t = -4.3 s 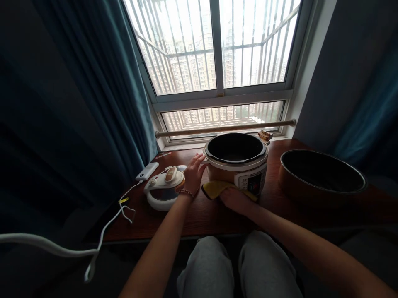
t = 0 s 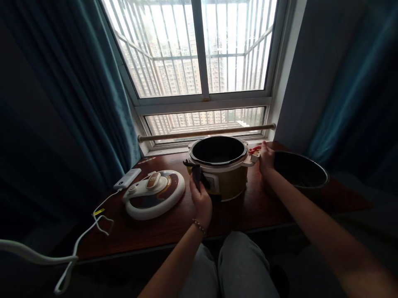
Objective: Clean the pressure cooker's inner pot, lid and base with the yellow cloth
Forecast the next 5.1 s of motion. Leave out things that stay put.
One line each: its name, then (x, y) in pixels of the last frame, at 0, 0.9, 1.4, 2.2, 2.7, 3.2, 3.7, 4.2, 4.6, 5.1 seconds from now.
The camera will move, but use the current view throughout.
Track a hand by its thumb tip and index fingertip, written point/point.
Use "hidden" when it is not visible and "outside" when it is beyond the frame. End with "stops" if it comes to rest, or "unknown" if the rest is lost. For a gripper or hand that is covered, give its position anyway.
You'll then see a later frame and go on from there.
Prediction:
yellow cloth: (200, 177) (233, 184) (242, 189) (211, 192) (173, 207) (163, 211) (178, 200) (226, 203) (221, 190) (215, 175)
pressure cooker base: (220, 171) (227, 165) (231, 167) (231, 167) (230, 167) (207, 177) (226, 174) (223, 172) (224, 170) (227, 165)
left hand: (201, 182)/(195, 172) (231, 196)/(241, 192) (255, 196)/(258, 190) (212, 204)/(217, 200) (166, 201)/(171, 196) (153, 207)/(157, 200) (170, 214)/(177, 201) (228, 215)/(234, 218) (218, 203)/(229, 199) (213, 189)/(222, 184)
right hand: (265, 140)/(253, 148) (268, 158)/(255, 156) (281, 176)/(280, 171) (275, 181)/(267, 169) (193, 155)/(199, 156) (198, 176)/(207, 173) (245, 163)/(244, 161) (242, 155)/(238, 164) (244, 151)/(242, 160) (239, 142)/(236, 149)

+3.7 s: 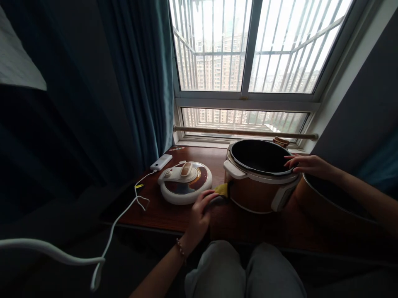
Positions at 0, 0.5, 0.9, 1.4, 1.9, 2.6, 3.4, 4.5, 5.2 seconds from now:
yellow cloth: (219, 194) (261, 209) (257, 194) (251, 177) (233, 167) hidden (249, 158) (224, 155) (288, 222)
pressure cooker base: (260, 178) (260, 176) (260, 174) (263, 169) (262, 169) (260, 169) (261, 168) (256, 173) (256, 171)
left hand: (210, 205)/(218, 195) (263, 222)/(268, 227) (253, 206)/(265, 206) (248, 190)/(259, 188) (238, 184)/(245, 174) unknown
right hand: (295, 172)/(291, 170) (297, 163)/(286, 172) (296, 159)/(289, 168) (290, 148)/(280, 155) (288, 150)/(279, 161) (286, 151)/(279, 162) (283, 150)/(279, 165) (296, 149)/(294, 153) (300, 214)/(290, 208)

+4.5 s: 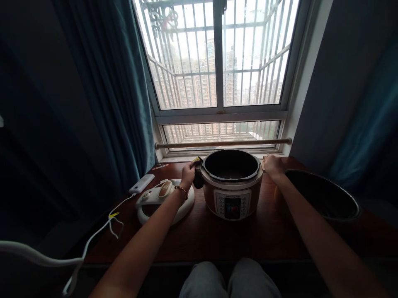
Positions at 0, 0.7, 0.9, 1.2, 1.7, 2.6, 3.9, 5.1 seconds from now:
yellow cloth: (198, 172) (253, 236) (260, 233) (276, 239) (289, 246) (280, 241) (276, 235) (276, 235)
inner pot: (320, 200) (320, 200) (320, 200) (320, 200) (320, 200) (320, 200) (316, 199) (314, 148)
left hand: (198, 163)/(200, 163) (245, 212)/(252, 214) (247, 211)/(252, 212) (255, 236)/(248, 216) (295, 284)/(276, 261) (252, 225)/(251, 220) (286, 192)/(277, 184) (236, 144)/(258, 134)
right hand: (264, 158)/(264, 162) (265, 226)/(259, 220) (282, 226)/(283, 223) (306, 224)/(308, 221) (313, 232)/(313, 228) (305, 236)/(306, 234) (352, 185)/(350, 184) unknown

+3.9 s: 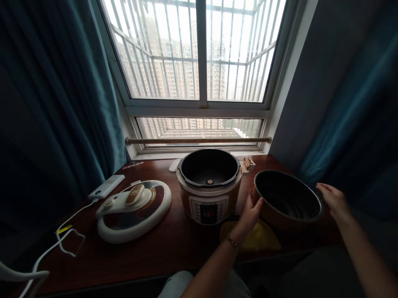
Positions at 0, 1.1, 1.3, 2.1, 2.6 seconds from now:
inner pot: (288, 201) (278, 157) (254, 146) (201, 147) (200, 156)
left hand: (262, 198)/(255, 188) (209, 158)/(235, 146) (134, 158)/(188, 137) (125, 151)/(160, 137) (133, 151)/(165, 143)

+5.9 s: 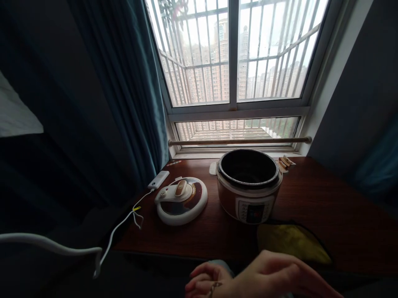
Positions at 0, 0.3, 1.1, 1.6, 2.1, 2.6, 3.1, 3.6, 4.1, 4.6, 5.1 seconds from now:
pressure cooker lid: (181, 199) (181, 199) (181, 199) (183, 195) (182, 195) (176, 179) (220, 155) (255, 157) (252, 163) stops
left hand: (303, 267)/(344, 293) (203, 211)/(210, 212) (159, 213)/(157, 214) (185, 185)/(176, 184) (185, 183)/(178, 184) (170, 168)/(160, 166) (209, 154)/(205, 141) (249, 154)/(250, 143) (250, 156)/(253, 148) (249, 154)/(253, 147) (254, 154)/(257, 148)
right hand: (198, 271)/(193, 276) (223, 240)/(221, 235) (171, 189)/(183, 182) (192, 194)/(195, 192) (193, 195)/(194, 193) (198, 188)/(194, 184) (248, 122)/(245, 130) (279, 145)/(276, 151) (282, 157)/(279, 163) (280, 167)/(279, 158) (283, 170)/(282, 162)

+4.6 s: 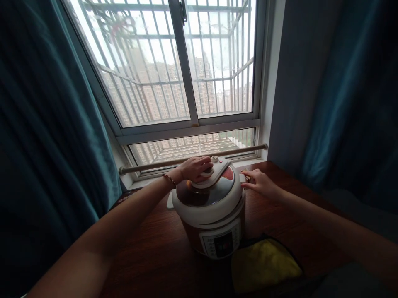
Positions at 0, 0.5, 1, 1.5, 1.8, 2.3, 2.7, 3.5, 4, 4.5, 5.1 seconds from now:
left hand: (209, 176)/(212, 168) (214, 176)/(216, 168) (214, 178)/(218, 171) (211, 177)/(215, 170) (211, 173)/(215, 167) (214, 178)/(216, 171) (214, 177)/(217, 170) (215, 175)/(213, 170) (218, 174)/(214, 166) (173, 183)/(179, 189) (174, 186)/(180, 193)
right hand: (241, 185)/(239, 175) (245, 187)/(243, 178) (251, 170)/(245, 168) (246, 185)/(241, 175) (244, 179)/(239, 172) (246, 182)/(242, 174) (246, 180)/(242, 171) (249, 167)/(244, 167) (250, 167)/(244, 167) (241, 170)/(235, 171) (249, 210)/(249, 199)

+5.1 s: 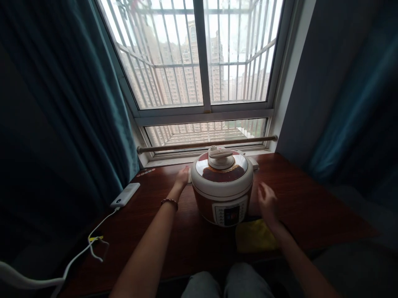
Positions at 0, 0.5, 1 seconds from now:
yellow cloth: (256, 236) (278, 225) (310, 222)
right hand: (255, 190)/(255, 181) (254, 227)/(259, 213) (288, 224)/(292, 210)

